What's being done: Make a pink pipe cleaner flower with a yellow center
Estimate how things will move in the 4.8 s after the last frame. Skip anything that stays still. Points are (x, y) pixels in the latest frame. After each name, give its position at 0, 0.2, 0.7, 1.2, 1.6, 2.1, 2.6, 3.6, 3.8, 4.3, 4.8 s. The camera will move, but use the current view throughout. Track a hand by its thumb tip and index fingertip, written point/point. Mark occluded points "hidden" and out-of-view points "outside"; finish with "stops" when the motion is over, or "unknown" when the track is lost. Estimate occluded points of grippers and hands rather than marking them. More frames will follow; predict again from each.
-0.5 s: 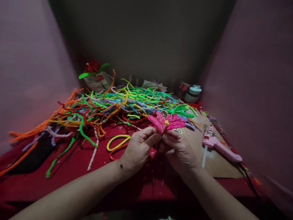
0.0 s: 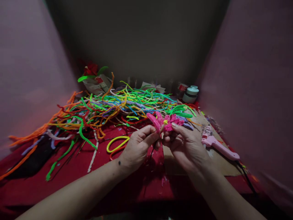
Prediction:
pink pipe cleaner flower with yellow center: (163, 123) (163, 123) (164, 124) (153, 115) (152, 115) (149, 115) (146, 114) (158, 121) (153, 116) (152, 115) (150, 115)
pink pipe cleaner petal: hidden hidden hidden (169, 120) (169, 120) (169, 120) (173, 120) (171, 127) (164, 119) stops
pink hot glue gun: (217, 144) (217, 144) (217, 144) (217, 144) (217, 144) (217, 144) (217, 144) (217, 144) (217, 144) (211, 139) (205, 151)
left hand: (159, 132)/(160, 142) (159, 132)/(160, 139) (160, 132)/(160, 140) (153, 124)/(152, 132) (152, 123)/(151, 132) (151, 124)/(149, 131) (149, 122)/(149, 126) (158, 131)/(158, 136) (155, 127)/(152, 132) (154, 125)/(151, 129) (153, 124)/(151, 130)
right hand: (173, 124)/(171, 129) (173, 124)/(172, 129) (172, 125)/(170, 128) (184, 115)/(182, 115) (174, 117)/(175, 117) (180, 111)/(183, 111) (184, 120)/(186, 116) (176, 135)/(177, 128) (203, 138)/(200, 136) (216, 145)/(214, 133) (198, 163)/(192, 146)

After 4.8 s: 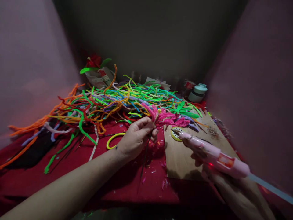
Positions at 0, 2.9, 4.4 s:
pink pipe cleaner flower with yellow center: (154, 113) (156, 115) (165, 121)
pink pipe cleaner petal: (168, 118) (168, 118) (178, 127)
pink hot glue gun: (214, 158) hidden (227, 149)
left hand: (157, 123)/(154, 129) (157, 124)/(155, 132) (162, 131)/(165, 136)

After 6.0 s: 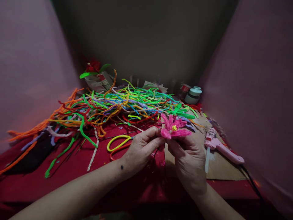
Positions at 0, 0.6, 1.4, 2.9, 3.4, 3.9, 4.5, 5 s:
pink pipe cleaner flower with yellow center: (174, 128) (173, 130) (171, 132) (159, 110) (156, 109) (152, 115) (152, 113) (156, 120)
left hand: (164, 138)/(165, 143) (167, 140)/(166, 147) (168, 146)/(166, 145) (161, 119)/(160, 121) (162, 118)/(160, 125) (159, 122)/(156, 129) (157, 127)/(155, 128) (164, 132)/(154, 136)
right hand: (168, 140)/(170, 137) (169, 138)/(171, 138) (169, 143)/(165, 148) (163, 116)/(163, 120) (162, 117)/(162, 121) (159, 124)/(158, 127) (156, 125)/(157, 129) (173, 119)/(164, 115)

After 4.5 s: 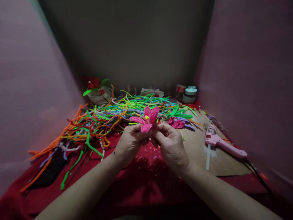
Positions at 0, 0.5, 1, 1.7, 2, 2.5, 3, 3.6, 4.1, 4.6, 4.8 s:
pink pipe cleaner flower with yellow center: (146, 120) (149, 126) (149, 125) (144, 120) (146, 119) (144, 120) (142, 119) (139, 117) (145, 121) (146, 121) (149, 121)
yellow-green tape roll: hidden hidden (171, 135) (175, 135) (179, 128) (161, 130) (159, 131) (155, 133) (160, 136) hidden hidden
left hand: (152, 131)/(152, 132) (158, 135)/(151, 141) (155, 132)/(155, 136) (149, 128)/(150, 130) (150, 127)/(152, 129) (149, 128)/(153, 123) (147, 127)/(149, 124) (143, 124)/(146, 123) (149, 130)/(152, 129) (150, 129)/(152, 129) (151, 130)/(155, 128)
right hand: (151, 130)/(153, 133) (162, 123)/(153, 121) (163, 125)/(161, 129) (176, 138)/(171, 132) (180, 134)/(173, 120) (164, 136)/(154, 123) (160, 140)/(154, 117) (165, 135)/(165, 139) (158, 141)/(154, 129) (160, 133)/(158, 137) (161, 132)/(160, 138)

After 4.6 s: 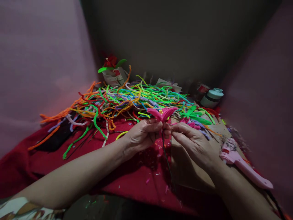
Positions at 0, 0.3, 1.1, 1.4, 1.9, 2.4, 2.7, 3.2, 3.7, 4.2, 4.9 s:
pink pipe cleaner flower with yellow center: (163, 115) (165, 116) (170, 124) (173, 124) (175, 127) (177, 134) (181, 136) (183, 127) (181, 126) (179, 126) (186, 130)
left hand: (165, 126)/(167, 125) (166, 126)/(170, 126) (172, 134)/(171, 137) (172, 137)/(170, 139) (171, 135)/(174, 141) (174, 143)/(170, 151) (174, 146)/(169, 153) (173, 142)/(173, 128) (167, 141)/(171, 138) (168, 138)/(171, 140) (172, 141)/(171, 142)
right hand: (174, 132)/(169, 136) (176, 132)/(173, 138) (172, 132)/(172, 141) (172, 133)/(169, 133) (171, 137)/(169, 143) (173, 146)/(167, 142) (173, 146)/(172, 136) (173, 134)/(174, 122) (172, 134)/(173, 128) (172, 134)/(172, 131) (178, 140)/(173, 129)

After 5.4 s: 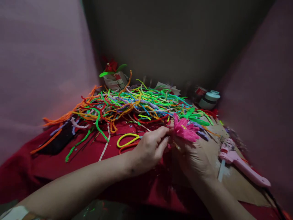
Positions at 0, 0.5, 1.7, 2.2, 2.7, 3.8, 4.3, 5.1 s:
pink pipe cleaner flower with yellow center: (184, 130) (181, 128) (184, 124) (188, 122) (187, 121) (186, 125) stops
left hand: (172, 140)/(175, 141) (171, 138)/(174, 138) (174, 132)/(172, 139) (182, 131)/(180, 140) (177, 136)/(176, 144) (175, 138)/(177, 133) (174, 136)/(175, 135) (177, 133)/(177, 137)
right hand: (176, 137)/(177, 133) (175, 137)/(178, 132) (180, 131)/(179, 130) (181, 129)/(182, 128) (183, 129)/(184, 126) (182, 132)/(180, 128) (180, 131)/(177, 128) (180, 133)/(179, 131)

